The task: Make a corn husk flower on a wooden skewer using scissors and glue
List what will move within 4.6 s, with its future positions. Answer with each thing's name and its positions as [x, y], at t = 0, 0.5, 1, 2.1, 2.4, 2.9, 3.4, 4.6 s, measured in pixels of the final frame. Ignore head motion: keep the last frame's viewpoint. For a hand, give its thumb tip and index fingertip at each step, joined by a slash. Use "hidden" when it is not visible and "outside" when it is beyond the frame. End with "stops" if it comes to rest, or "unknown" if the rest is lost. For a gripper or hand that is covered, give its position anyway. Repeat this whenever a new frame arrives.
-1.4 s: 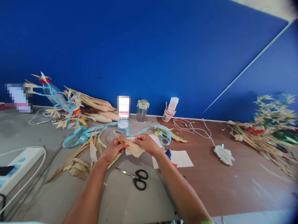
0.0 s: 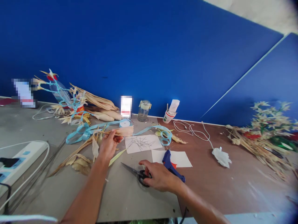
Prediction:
black-handled scissors: [137, 174] [144, 160] [128, 151] [129, 147] [134, 146] [143, 135] [143, 135] [130, 147]
pale corn husk piece: [123, 131] [122, 130] [122, 129] [128, 131] [124, 130] [131, 143] [132, 132] [123, 133]
left hand: [117, 129]/[116, 131] [115, 128]/[114, 131] [114, 129]/[114, 131] [122, 130]/[122, 133] [117, 129]/[115, 132] [127, 136]/[124, 139] [136, 138]/[136, 138] [128, 133]/[124, 133]
right hand: [146, 182]/[139, 164] [146, 169]/[141, 156] [124, 154]/[125, 149] [127, 151]/[126, 145] [130, 147]/[130, 143] [141, 140]/[140, 136] [136, 140]/[140, 133] [126, 150]/[127, 144]

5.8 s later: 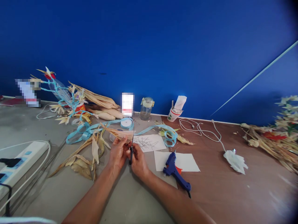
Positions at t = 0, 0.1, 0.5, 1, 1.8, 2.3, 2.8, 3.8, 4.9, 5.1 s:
black-handled scissors: [131, 149] [131, 149] [135, 147] [144, 139] [137, 147] [132, 151] [133, 150] [134, 148] [134, 148] [138, 144]
pale corn husk piece: [124, 135] [124, 135] [122, 135] [135, 145] [123, 130] [123, 132] [128, 134] [127, 134] [124, 134] [124, 136]
left hand: [129, 137]/[125, 136] [129, 137]/[125, 136] [126, 136]/[124, 135] [137, 148]/[138, 145] [123, 132]/[119, 133] [125, 133]/[122, 133] [128, 136]/[125, 136] stops
right hand: [128, 150]/[128, 145] [128, 150]/[127, 145] [131, 146]/[132, 143] [137, 142]/[141, 135] [130, 153]/[133, 145] [126, 159]/[128, 151] [127, 156]/[129, 150] [128, 152]/[130, 149] [130, 151]/[132, 154] [133, 146]/[134, 146]

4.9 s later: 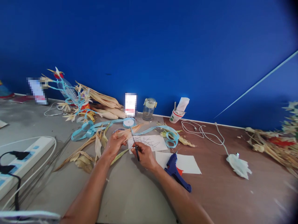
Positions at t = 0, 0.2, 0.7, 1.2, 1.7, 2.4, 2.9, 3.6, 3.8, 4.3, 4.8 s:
black-handled scissors: [136, 147] [139, 144] [143, 139] [150, 137] [148, 138] [144, 140] [147, 138] [133, 149] [138, 146] [152, 135] [147, 138]
pale corn husk piece: [126, 133] [126, 135] [135, 145] [138, 139] [136, 139] [132, 139] [124, 136] [119, 134] [119, 134] [127, 137] [134, 138]
left hand: [128, 135]/[126, 134] [129, 136]/[127, 135] [138, 146]/[136, 140] [142, 142]/[142, 139] [138, 141]/[136, 136] [141, 141]/[139, 139] [134, 137]/[130, 137] [129, 135]/[126, 137] [129, 134]/[125, 135] [136, 138]/[135, 138] [138, 139]/[138, 135]
right hand: [132, 150]/[134, 152] [135, 145]/[136, 145] [137, 145]/[141, 137] [144, 138]/[148, 135] [143, 138]/[146, 136] [141, 142]/[144, 136] [141, 142]/[144, 136] [131, 155]/[131, 147] [133, 148]/[136, 141] [146, 137]/[150, 133] [141, 140]/[146, 134]

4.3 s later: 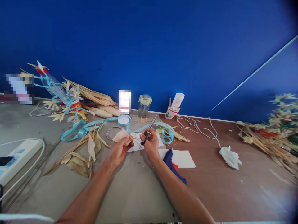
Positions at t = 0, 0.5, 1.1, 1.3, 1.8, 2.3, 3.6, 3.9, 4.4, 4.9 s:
black-handled scissors: [147, 133] [142, 136] [145, 134] [139, 139] [129, 148] [129, 146] [128, 150] stops
pale corn husk piece: [122, 136] [129, 136] [130, 137] [118, 132] [121, 133] [121, 133] [118, 131] stops
left hand: [130, 137]/[130, 137] [133, 137]/[133, 134] [133, 139]/[133, 135] [123, 132]/[120, 130] [124, 135]/[120, 134] [125, 135]/[121, 133] [118, 131]/[116, 128] [118, 130]/[110, 125] [116, 130]/[113, 127] [114, 129]/[107, 122]
right hand: [142, 135]/[146, 131] [136, 138]/[141, 132] [140, 136]/[144, 130] [133, 142]/[135, 137] [122, 151]/[125, 146] [123, 149]/[125, 145] [121, 152]/[124, 149] [120, 155]/[124, 150] [120, 156]/[123, 151] [123, 156]/[125, 149]

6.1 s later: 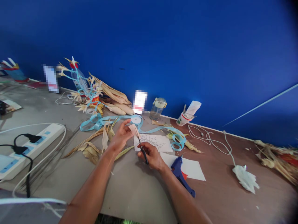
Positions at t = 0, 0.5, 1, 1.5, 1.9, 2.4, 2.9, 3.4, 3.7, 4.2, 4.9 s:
left hand: [135, 131]/[131, 121] [138, 131]/[138, 134] [137, 131]/[138, 134] [139, 132]/[138, 135] [138, 134]/[138, 136] [138, 134]/[138, 136] [137, 133]/[138, 135] [136, 134]/[137, 136] [135, 134]/[135, 136] [136, 134]/[137, 137] [139, 137]/[138, 140]

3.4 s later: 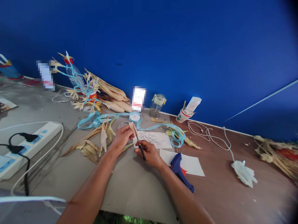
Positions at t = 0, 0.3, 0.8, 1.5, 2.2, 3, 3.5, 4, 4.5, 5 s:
black-handled scissors: [140, 146] [140, 146] [140, 147] [141, 145] [143, 141] [137, 144] [138, 143] [142, 141] [154, 135] [153, 134]
pale corn husk piece: [132, 128] [132, 128] [132, 128] [135, 131] [131, 128] [135, 132] [136, 133] [137, 133] [145, 135] [145, 136]
left hand: [134, 131]/[135, 134] [134, 131]/[134, 134] [135, 132]/[135, 134] [138, 134]/[136, 137] [136, 128]/[133, 130] [137, 128]/[134, 129] [139, 129]/[136, 130] [139, 129]/[136, 130] [146, 136]/[143, 136] [145, 137]/[143, 137]
right hand: [134, 150]/[136, 147] [135, 150]/[136, 147] [134, 151]/[136, 147] [136, 149]/[137, 145] [140, 145]/[143, 137] [133, 146]/[134, 140] [133, 145]/[134, 140] [136, 142]/[138, 137] [148, 136]/[153, 129] [147, 138]/[153, 130]

